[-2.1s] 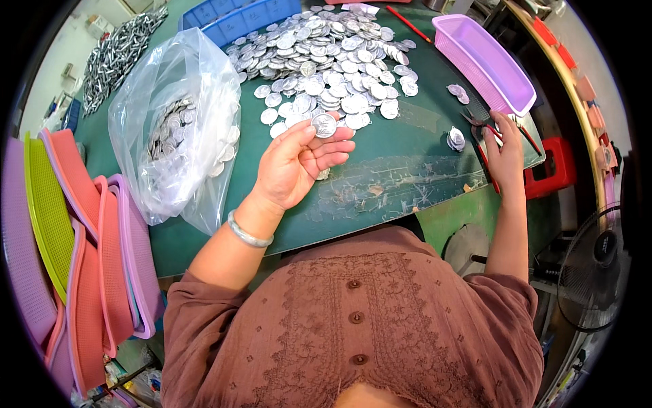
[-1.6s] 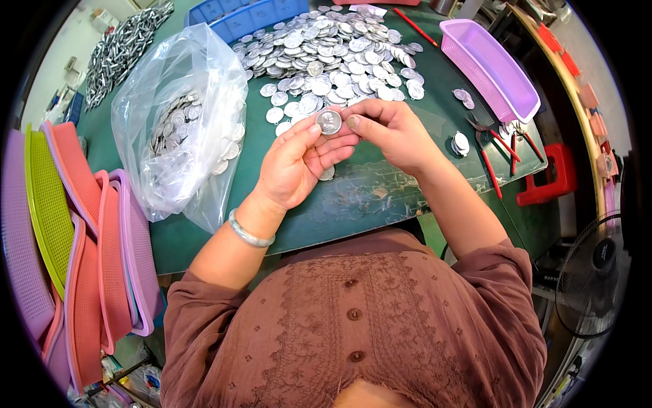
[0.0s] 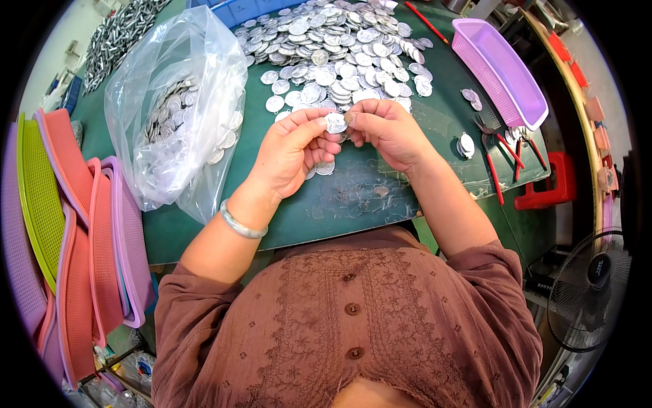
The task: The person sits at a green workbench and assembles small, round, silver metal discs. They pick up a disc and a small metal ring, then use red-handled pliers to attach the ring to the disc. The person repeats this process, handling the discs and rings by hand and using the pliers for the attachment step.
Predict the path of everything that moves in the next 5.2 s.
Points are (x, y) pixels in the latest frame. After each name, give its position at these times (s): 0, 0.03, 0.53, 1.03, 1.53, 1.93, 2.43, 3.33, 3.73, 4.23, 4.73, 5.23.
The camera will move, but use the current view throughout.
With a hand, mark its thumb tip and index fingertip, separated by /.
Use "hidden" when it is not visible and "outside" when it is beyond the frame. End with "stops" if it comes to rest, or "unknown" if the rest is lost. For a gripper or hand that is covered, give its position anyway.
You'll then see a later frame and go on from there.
left hand: (321, 120)/(333, 114) (320, 120)/(333, 113) (318, 115)/(333, 110) (316, 115)/(330, 108) (322, 119)/(328, 118) (320, 118)/(326, 118) (319, 118)/(327, 118) (321, 120)/(326, 121) (320, 121)/(325, 124) (322, 123)/(326, 127) stops

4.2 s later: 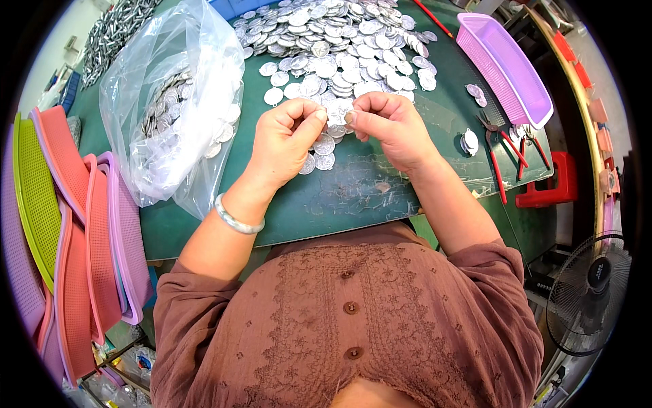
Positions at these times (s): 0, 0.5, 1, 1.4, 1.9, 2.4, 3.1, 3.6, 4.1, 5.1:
round silver metal disc: (339, 110) (340, 111) (341, 115) (340, 117) (340, 119) (341, 121) stops
left hand: (322, 116)/(326, 120) (323, 117)/(327, 120) (327, 123)/(328, 124) (326, 126)/(328, 126) (326, 129)/(328, 131) (327, 133)/(328, 132) (328, 136)/(328, 137) (328, 134)/(327, 135) (328, 135)/(328, 136) (326, 127)/(331, 136)
right hand: (352, 118)/(350, 120) (354, 116)/(353, 121) (353, 120)/(352, 121) (352, 123)/(353, 125) stops

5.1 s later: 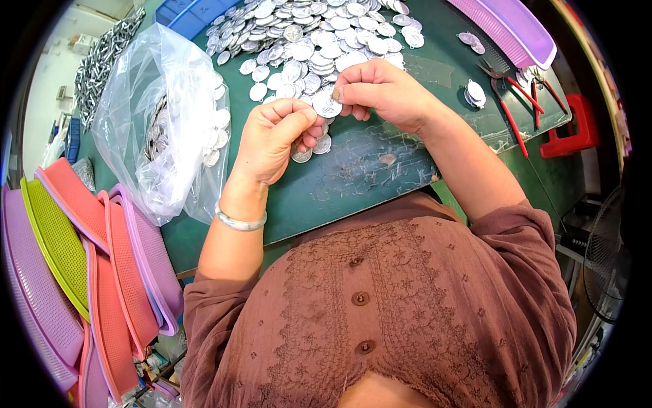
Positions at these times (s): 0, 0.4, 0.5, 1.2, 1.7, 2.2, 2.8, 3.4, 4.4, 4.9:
round silver metal disc: (327, 104) (327, 105) (327, 105) (317, 91) (317, 91) (318, 91) (315, 93) (315, 94) (317, 96) (325, 105)
left hand: (311, 111)/(319, 119) (311, 111)/(319, 119) (309, 110)/(317, 117) (310, 101)/(311, 103) (311, 105)/(310, 108) (311, 105)/(312, 110) (308, 102)/(310, 110) (307, 104)/(309, 109) (311, 105)/(314, 112) (313, 110)/(316, 116)
right hand: (337, 96)/(340, 106) (338, 96)/(339, 107) (338, 96)/(339, 107) (331, 95)/(333, 103) (327, 102)/(328, 110) (327, 104)/(329, 113) (326, 106)/(334, 117) (327, 107)/(335, 117) (328, 104)/(337, 116) (332, 98)/(332, 105)

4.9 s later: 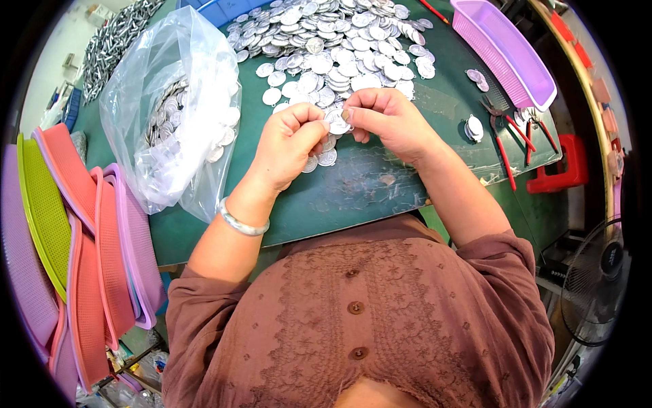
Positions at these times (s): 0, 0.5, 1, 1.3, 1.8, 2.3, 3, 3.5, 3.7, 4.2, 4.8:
round silver metal disc: (337, 120) (334, 119) (334, 119) (334, 111) (339, 130) (338, 137) (340, 142) stops
right hand: (346, 115)/(344, 121) (348, 116)/(344, 123) (349, 116)/(345, 122) (350, 107)/(346, 115) (354, 113)/(348, 116) (353, 125)/(350, 127) (357, 132)/(352, 135) (356, 132)/(350, 136) (356, 132)/(348, 133) (356, 137)/(347, 134) (356, 140)/(350, 139)

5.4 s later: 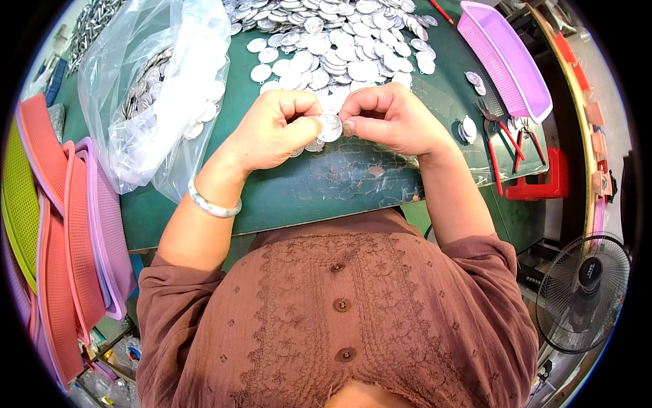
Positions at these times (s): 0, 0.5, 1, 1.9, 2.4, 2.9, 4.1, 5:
round silver metal disc: (330, 128) (328, 119) (328, 118) (328, 103) (335, 106) outside outside hidden
round silver metal disc: hidden hidden hidden hidden hidden hidden (328, 13) (310, 76)
left hand: (318, 126)/(311, 135) (317, 114)/(312, 122) (317, 111)/(313, 121) (318, 98)/(321, 106) (319, 101)/(320, 110) (320, 102)/(318, 112) (319, 102)/(317, 111) (293, 76)/(300, 85)
right hand: (351, 128)/(346, 128) (348, 123)/(344, 123) (349, 123)/(345, 123) (344, 112)/(342, 103) (350, 109)/(348, 105) outside (331, 22)/(333, 13) (334, 83)/(322, 73)

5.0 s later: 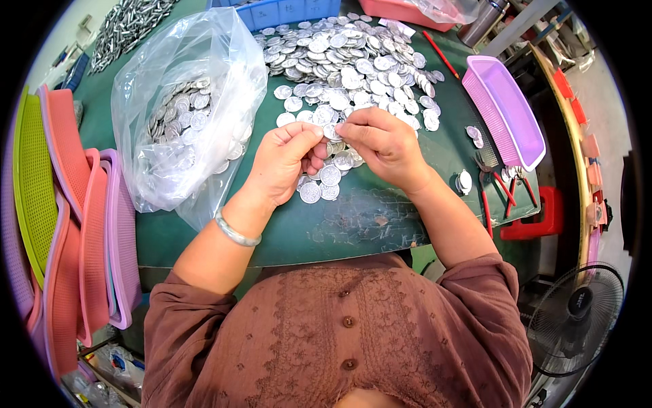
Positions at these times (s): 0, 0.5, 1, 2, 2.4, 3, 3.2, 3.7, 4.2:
round silver metal disc: (332, 132) (336, 131) (339, 133) (339, 132) (338, 133) (338, 137) (340, 140) (363, 171) (372, 185)
left hand: (317, 130)/(322, 138) (320, 134)/(325, 138) (322, 138)/(327, 140) (321, 134)/(327, 132) (321, 133)/(329, 129) (327, 136)/(328, 132) (329, 140)/(325, 139) (347, 167)/(351, 156) (359, 184)/(365, 170)
right hand: (352, 140)/(343, 131) (355, 134)/(345, 128) (355, 138)/(346, 134) (355, 140)/(352, 134) (352, 141)/(351, 135) (350, 145)/(350, 139) (351, 147)/(350, 141) (370, 183)/(372, 177) (378, 197)/(383, 195)

